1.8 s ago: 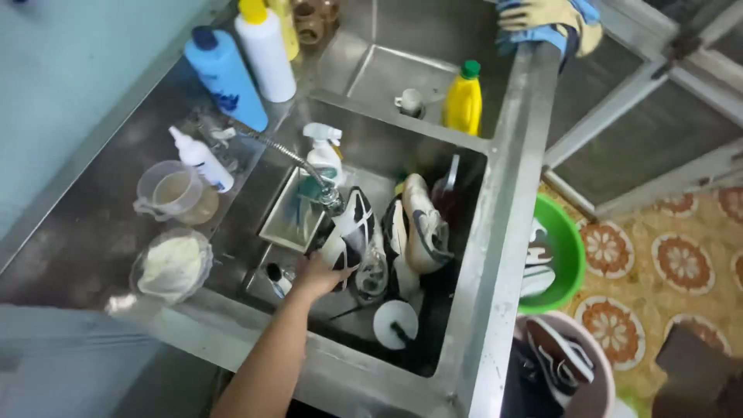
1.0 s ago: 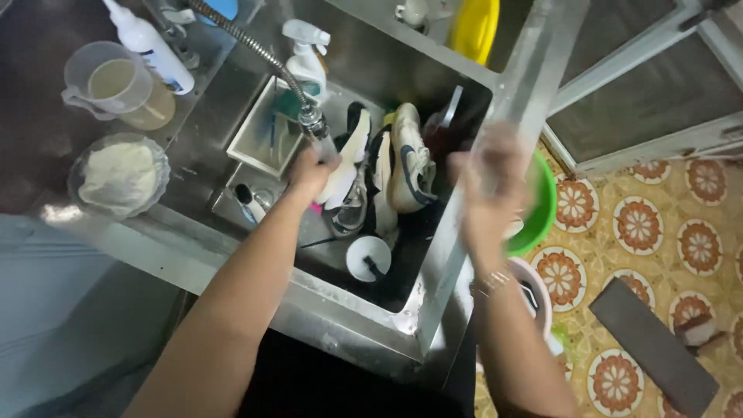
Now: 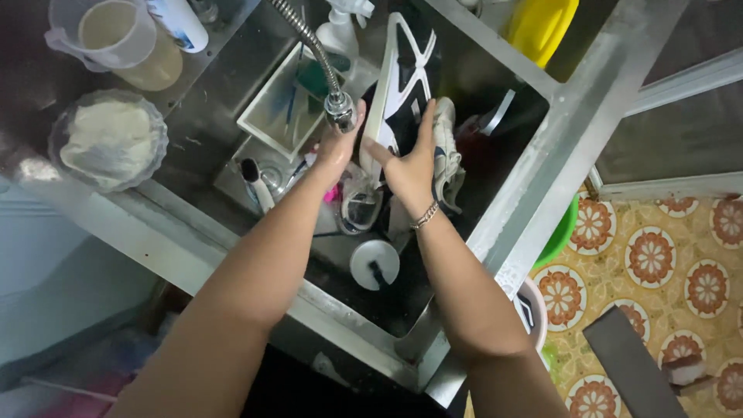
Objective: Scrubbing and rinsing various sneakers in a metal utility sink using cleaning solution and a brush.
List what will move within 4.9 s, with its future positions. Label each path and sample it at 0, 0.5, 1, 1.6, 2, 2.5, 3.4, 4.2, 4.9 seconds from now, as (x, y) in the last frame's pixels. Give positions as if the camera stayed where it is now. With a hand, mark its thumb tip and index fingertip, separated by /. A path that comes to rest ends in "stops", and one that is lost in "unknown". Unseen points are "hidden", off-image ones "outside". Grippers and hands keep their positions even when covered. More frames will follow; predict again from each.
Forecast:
black and white sneaker: (401, 95) (384, 137) (392, 116) (388, 122) (385, 127) (378, 129) (399, 139) (383, 133) (356, 172)
left hand: (358, 108)/(347, 107) (362, 136)/(363, 121) (363, 111)/(355, 126) (360, 120)/(353, 122) (348, 120)/(351, 128) (341, 121)/(343, 136) (379, 146)/(358, 131) (353, 124)/(357, 120) (371, 206)/(353, 210)
right hand: (367, 150)/(432, 107) (379, 143)/(389, 137) (370, 148)/(423, 129) (371, 147)/(417, 131) (371, 150)/(411, 136) (363, 155)/(403, 139) (396, 144)/(392, 135) (374, 159)/(415, 141) (354, 160)/(349, 175)

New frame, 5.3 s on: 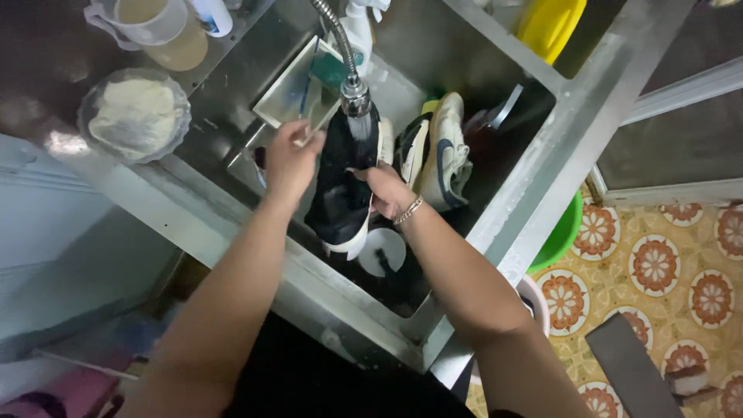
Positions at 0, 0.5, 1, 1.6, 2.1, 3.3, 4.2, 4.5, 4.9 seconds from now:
black and white sneaker: (348, 176) (350, 183) (355, 183) (350, 183) (362, 154) (379, 129) stops
left hand: (322, 131)/(316, 128) (367, 130)/(348, 128) (375, 130)/(357, 125) (351, 128)/(346, 122) (370, 124)/(362, 117) (364, 146)/(361, 125) (363, 152)/(354, 118) (365, 148)/(354, 120) (363, 150)/(354, 124)
right hand: (353, 172)/(347, 170) (351, 175)/(340, 175) (335, 179)/(346, 187) (337, 181)/(348, 189) (348, 161)/(352, 151) (367, 138)/(372, 128) (360, 137)/(369, 122) (362, 139)/(370, 124) (363, 140)/(370, 128)

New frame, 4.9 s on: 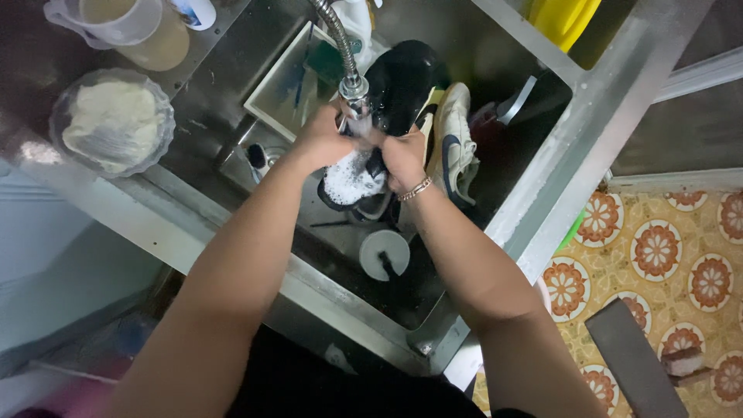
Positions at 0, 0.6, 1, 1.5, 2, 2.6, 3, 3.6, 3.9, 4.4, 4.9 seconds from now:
black and white sneaker: (381, 122) (370, 137) (370, 136) (376, 125) (381, 122) (400, 107) (416, 101) (435, 101) (448, 97) (465, 86) (449, 127)
left hand: (369, 144)/(358, 116) (358, 153)/(343, 133) (356, 155)/(342, 128) (360, 145)/(351, 116) (368, 139)/(361, 117) (371, 142)/(354, 135) (349, 137)/(355, 137) (370, 147)/(360, 123) (370, 124)/(364, 126) (376, 124)/(384, 128) (343, 120)/(357, 119)
right hand: (369, 132)/(376, 119) (353, 140)/(355, 135) (350, 139)/(354, 132) (362, 134)/(371, 123) (368, 128)/(382, 113) (380, 111)/(399, 102) (404, 97)/(427, 90) (425, 96)/(451, 91) (433, 92)/(455, 88) (456, 77)/(494, 72) (464, 99)/(487, 91)

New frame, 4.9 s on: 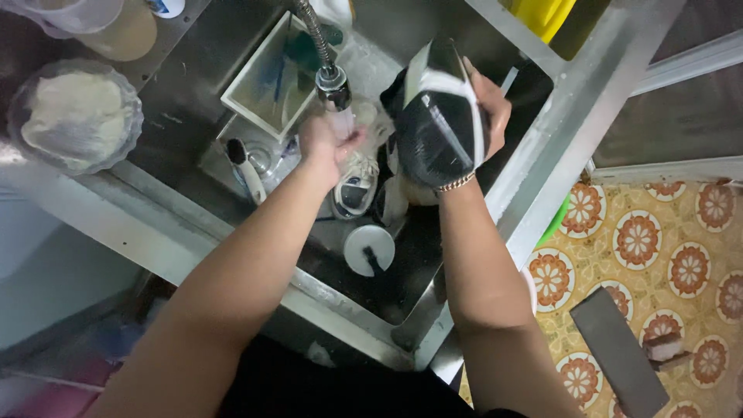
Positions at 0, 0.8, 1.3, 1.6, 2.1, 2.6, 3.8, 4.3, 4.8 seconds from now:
black and white sneaker: (439, 118) (426, 120) (421, 117) (428, 108) (444, 92) (433, 93) (735, 311) (516, 258) (511, 188)
flexible chrome faucet sprayer: (332, 86) (379, 60) (377, 60) (375, 61) (367, 63) (320, 81) stops
left hand: (330, 109)/(345, 108) (354, 67)/(371, 90) (352, 65)/(372, 91) (351, 67)/(370, 88) (354, 96)/(368, 91) (361, 90)/(373, 100) unknown
right hand: (454, 89)/(479, 81) (421, 115)/(437, 108) (418, 115)/(433, 111) (424, 108)/(442, 106) (437, 93)/(469, 80) (438, 106)/(462, 94) (631, 327)/(669, 329) (535, 266)/(523, 263) (492, 211)/(489, 202)

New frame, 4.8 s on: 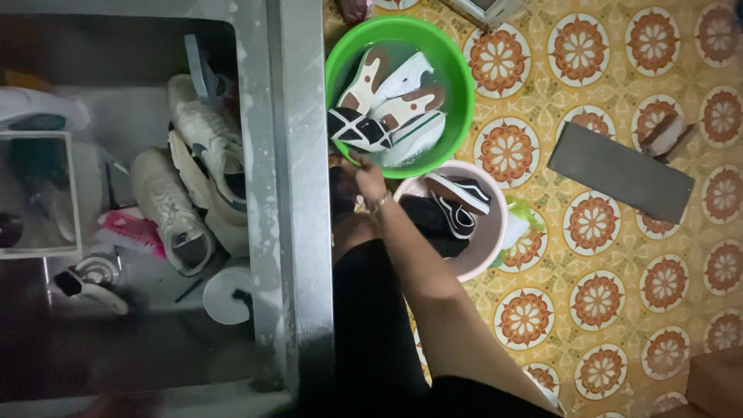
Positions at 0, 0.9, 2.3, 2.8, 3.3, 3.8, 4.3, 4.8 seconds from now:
black and white sneaker: (359, 129) (342, 244) (342, 244) hidden hidden hidden hidden hidden
white sneaker with blue swoosh and gum sole: (172, 211) (172, 211) (172, 211) (172, 211) (187, 233) (143, 311) outside outside
pink scrub brush: (134, 231) (134, 231) (134, 231) (134, 231) (134, 231) (176, 228) (210, 225) (191, 220)
left hand: (58, 377)/(59, 371) outside outside outside outside (81, 339)/(130, 315) (59, 380)/outside (15, 389)/outside
right hand: (356, 164)/(355, 155) (390, 331)/(391, 310) (384, 382)/(383, 367) (177, 374)/(170, 353) (193, 275)/(193, 265) (147, 292)/(143, 299) (220, 247)/(223, 236) (215, 258)/(208, 241)

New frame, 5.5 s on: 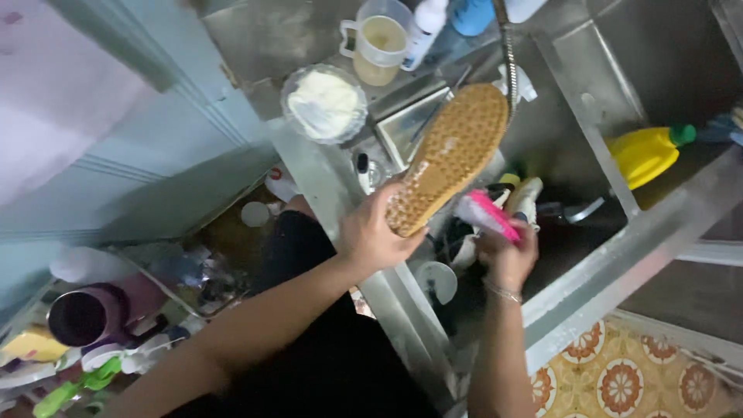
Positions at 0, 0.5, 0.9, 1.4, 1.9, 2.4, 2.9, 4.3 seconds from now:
white sneaker with blue swoosh and gum sole: (448, 157) (457, 153) (444, 155) (421, 205) (497, 332) (501, 339) (505, 345) (502, 340)
pink scrub brush: (489, 217) (384, 128) (320, 102) (469, 200) (552, 355) (534, 340) (492, 332) (512, 356)
left hand: (423, 227)/(399, 184) (425, 230)/(408, 188) (415, 222)/(395, 210) (414, 251)/(403, 213) (427, 332)/(466, 310) (421, 338)/(464, 311) (426, 334)/(466, 311) (424, 330)/(464, 305)
right hand: (489, 228)/(499, 223) (392, 153)/(417, 112) (327, 130)/(335, 84) (496, 226)/(466, 178) (544, 351)/(558, 344) (499, 331)/(514, 337) (496, 328)/(509, 324) (478, 347)/(489, 350)

